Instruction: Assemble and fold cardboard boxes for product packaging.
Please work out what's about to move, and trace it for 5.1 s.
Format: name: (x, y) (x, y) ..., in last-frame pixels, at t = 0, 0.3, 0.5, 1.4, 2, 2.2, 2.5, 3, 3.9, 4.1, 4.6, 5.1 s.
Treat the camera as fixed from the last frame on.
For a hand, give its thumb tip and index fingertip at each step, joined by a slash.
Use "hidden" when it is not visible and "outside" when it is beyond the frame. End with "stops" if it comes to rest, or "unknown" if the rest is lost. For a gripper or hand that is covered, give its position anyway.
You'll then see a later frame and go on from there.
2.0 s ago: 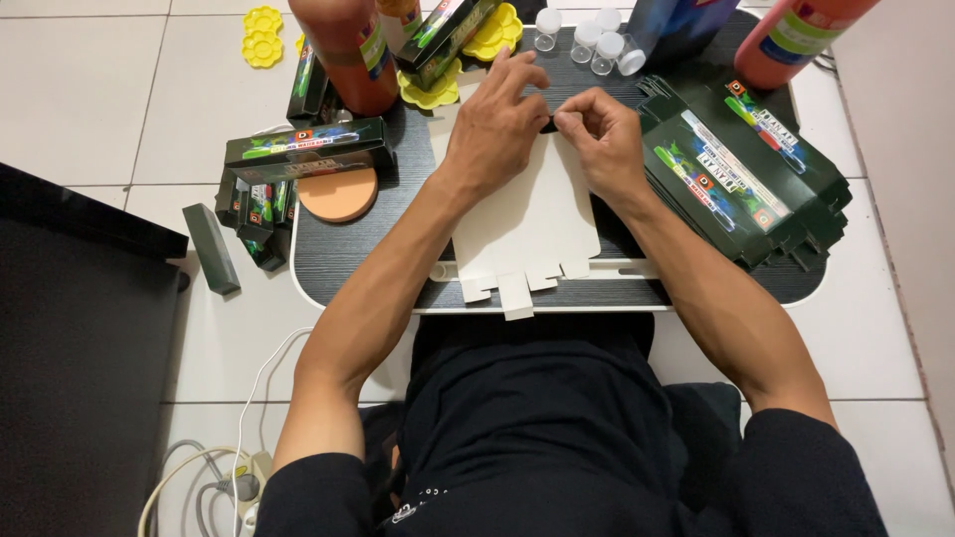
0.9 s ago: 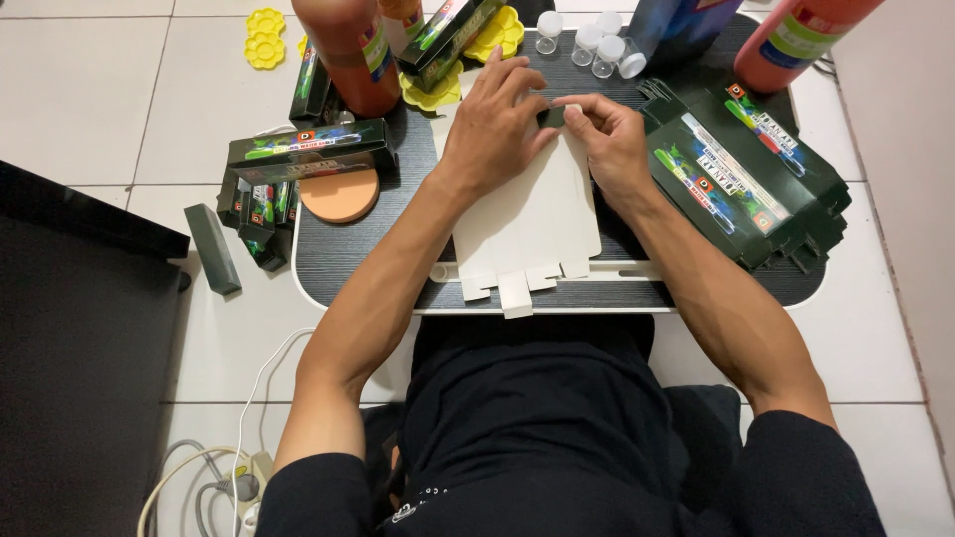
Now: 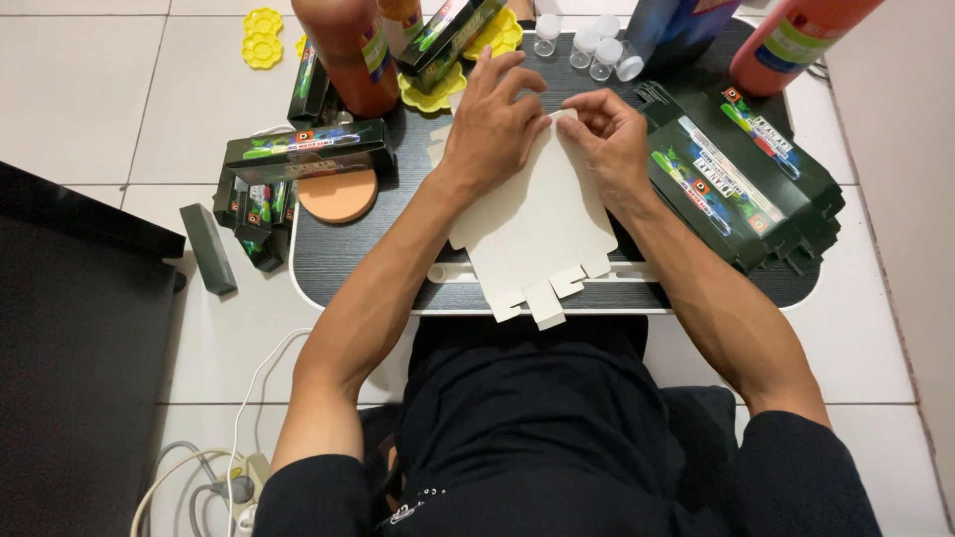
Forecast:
left hand: (551, 115)/(537, 116) (553, 113)/(536, 118) (554, 110)/(541, 113) (557, 99)/(544, 103) (522, 128)/(521, 107) (524, 112)/(516, 110) (544, 113)/(528, 111) (543, 129)/(531, 134) (548, 128)/(536, 131) (554, 173)/(540, 133) (560, 139)/(535, 117) (555, 121)/(542, 102)
right hand: (557, 119)/(565, 108) (552, 120)/(563, 127) (561, 119)/(567, 126) (556, 120)/(563, 110) (570, 119)/(574, 108) (546, 137)/(563, 98) (557, 130)/(561, 117) (549, 133)/(562, 128) (547, 134)/(570, 118) (556, 128)/(576, 115) (565, 117)/(577, 105) (551, 137)/(566, 119)

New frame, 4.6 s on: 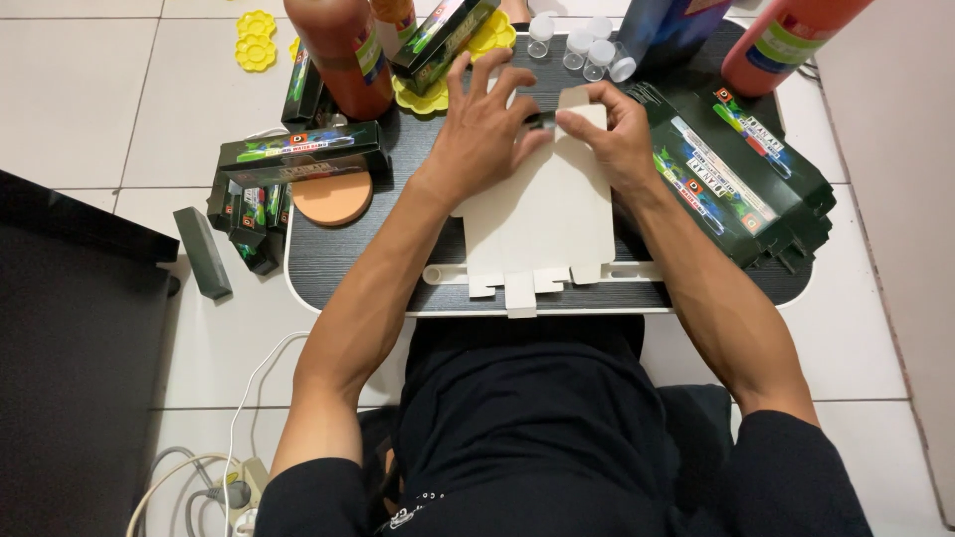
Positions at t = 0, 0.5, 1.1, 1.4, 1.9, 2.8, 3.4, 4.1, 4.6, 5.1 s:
left hand: (553, 138)/(529, 117) (548, 120)/(535, 101) (539, 120)/(525, 130) (537, 129)/(524, 126) (540, 122)/(525, 130) (539, 129)/(526, 132) (535, 127)/(523, 126) (528, 109)/(518, 62) (520, 126)/(521, 118) (522, 135)/(520, 97)
right hand: (559, 116)/(570, 104) (545, 135)/(559, 118) (541, 131)/(550, 112) (544, 132)/(557, 128) (544, 127)/(553, 125) (539, 132)/(549, 130) (544, 130)/(552, 127) (559, 119)/(569, 108) (561, 117)/(570, 96) (559, 119)/(572, 96)

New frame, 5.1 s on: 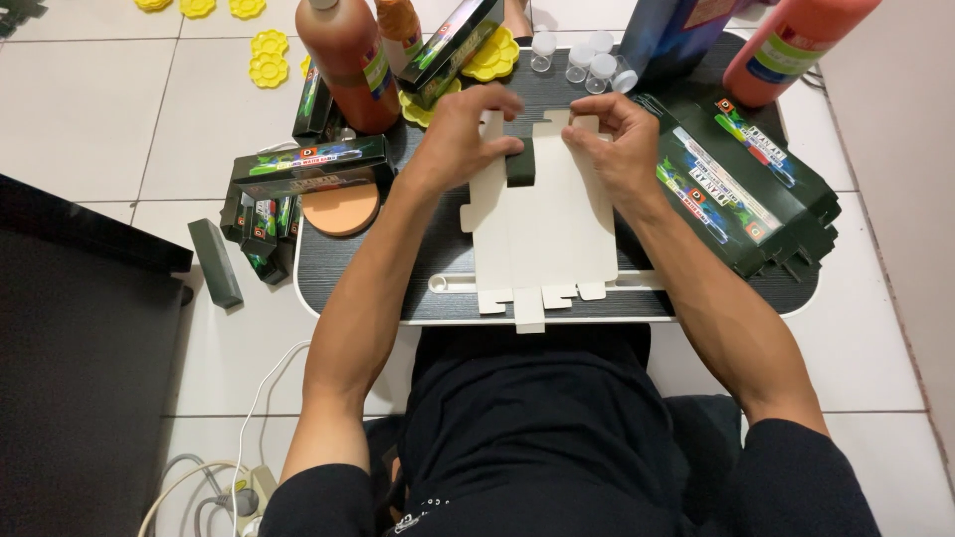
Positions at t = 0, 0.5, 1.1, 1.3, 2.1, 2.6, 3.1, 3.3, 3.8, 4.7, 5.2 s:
left hand: (524, 146)/(522, 110) (521, 145)/(513, 133) (528, 143)/(520, 126) (531, 141)/(515, 132) (535, 204)/(538, 74) (519, 105)/(511, 88) (530, 141)/(512, 148) (531, 151)/(519, 146) (523, 143)/(507, 143) (516, 137)/(511, 85) (510, 126)/(500, 57)

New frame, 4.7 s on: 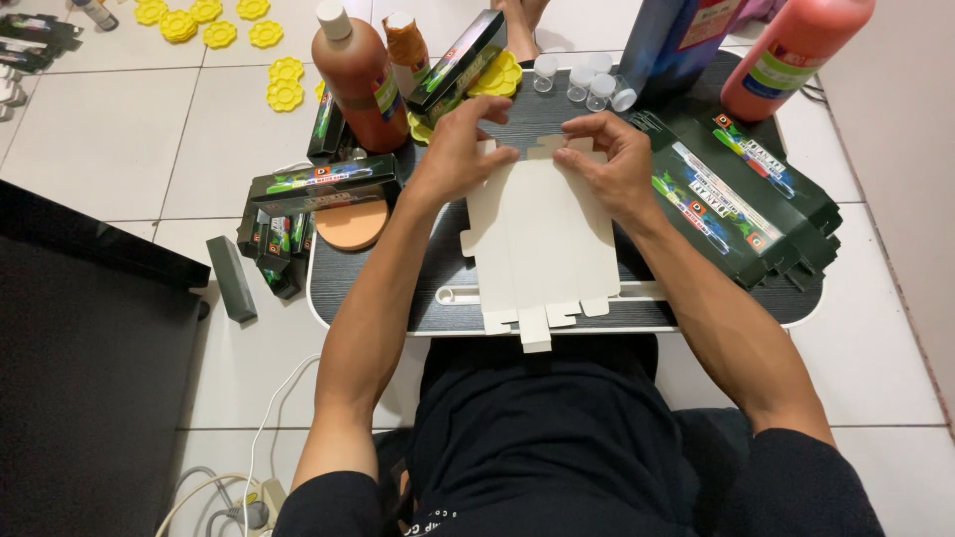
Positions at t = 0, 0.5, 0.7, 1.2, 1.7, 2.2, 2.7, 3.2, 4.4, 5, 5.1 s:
die-cut cardboard box blank, white inside and dark green outside: (540, 230) (535, 225) (535, 225) (535, 229) (537, 223) (539, 224) (535, 227) (539, 220) (542, 205) stops
left hand: (516, 154)/(510, 105) (510, 144)/(500, 80) (515, 115)/(516, 98) (515, 127)/(508, 123) (512, 111)/(513, 106) (531, 134)/(518, 122) (528, 126)/(519, 135) (527, 125)/(507, 59) (524, 131)/(512, 114) (522, 123)/(503, 122) (524, 135)/(505, 132)
right hand: (554, 151)/(564, 129) (553, 150)/(566, 125) (553, 150)/(566, 125) (550, 154)/(560, 129) (556, 148)/(568, 125) (558, 148)/(569, 127) (551, 151)/(563, 128) (560, 145)/(572, 123) (579, 125)/(596, 109) (572, 132)/(589, 113) (573, 130)/(590, 111)

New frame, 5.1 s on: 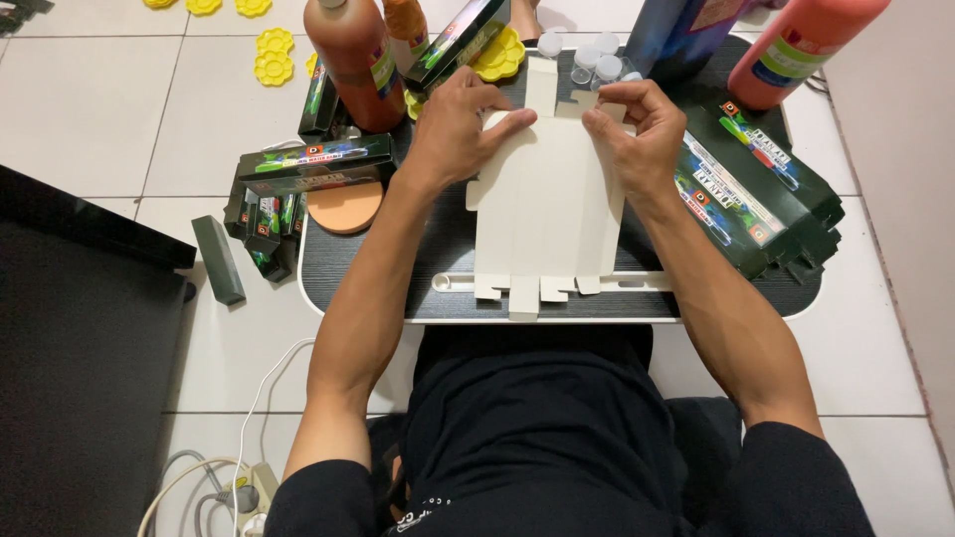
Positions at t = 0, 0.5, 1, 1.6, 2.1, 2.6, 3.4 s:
die-cut cardboard box blank, white inside and dark green outside: (548, 195) (547, 196) (544, 197) (540, 194) (549, 187) (550, 168) (542, 161)
left hand: (532, 116)/(512, 112) (530, 110)/(495, 137) (527, 108)/(513, 123) (526, 104)/(521, 95) (521, 103)/(522, 79) (532, 88)/(537, 61) (546, 106)/(504, 58)
right hand: (583, 112)/(602, 92) (581, 114)/(597, 95) (581, 113)/(597, 94) (584, 113)/(599, 95) (593, 106)/(610, 93) (584, 112)/(606, 94) (605, 73)/(564, 38)

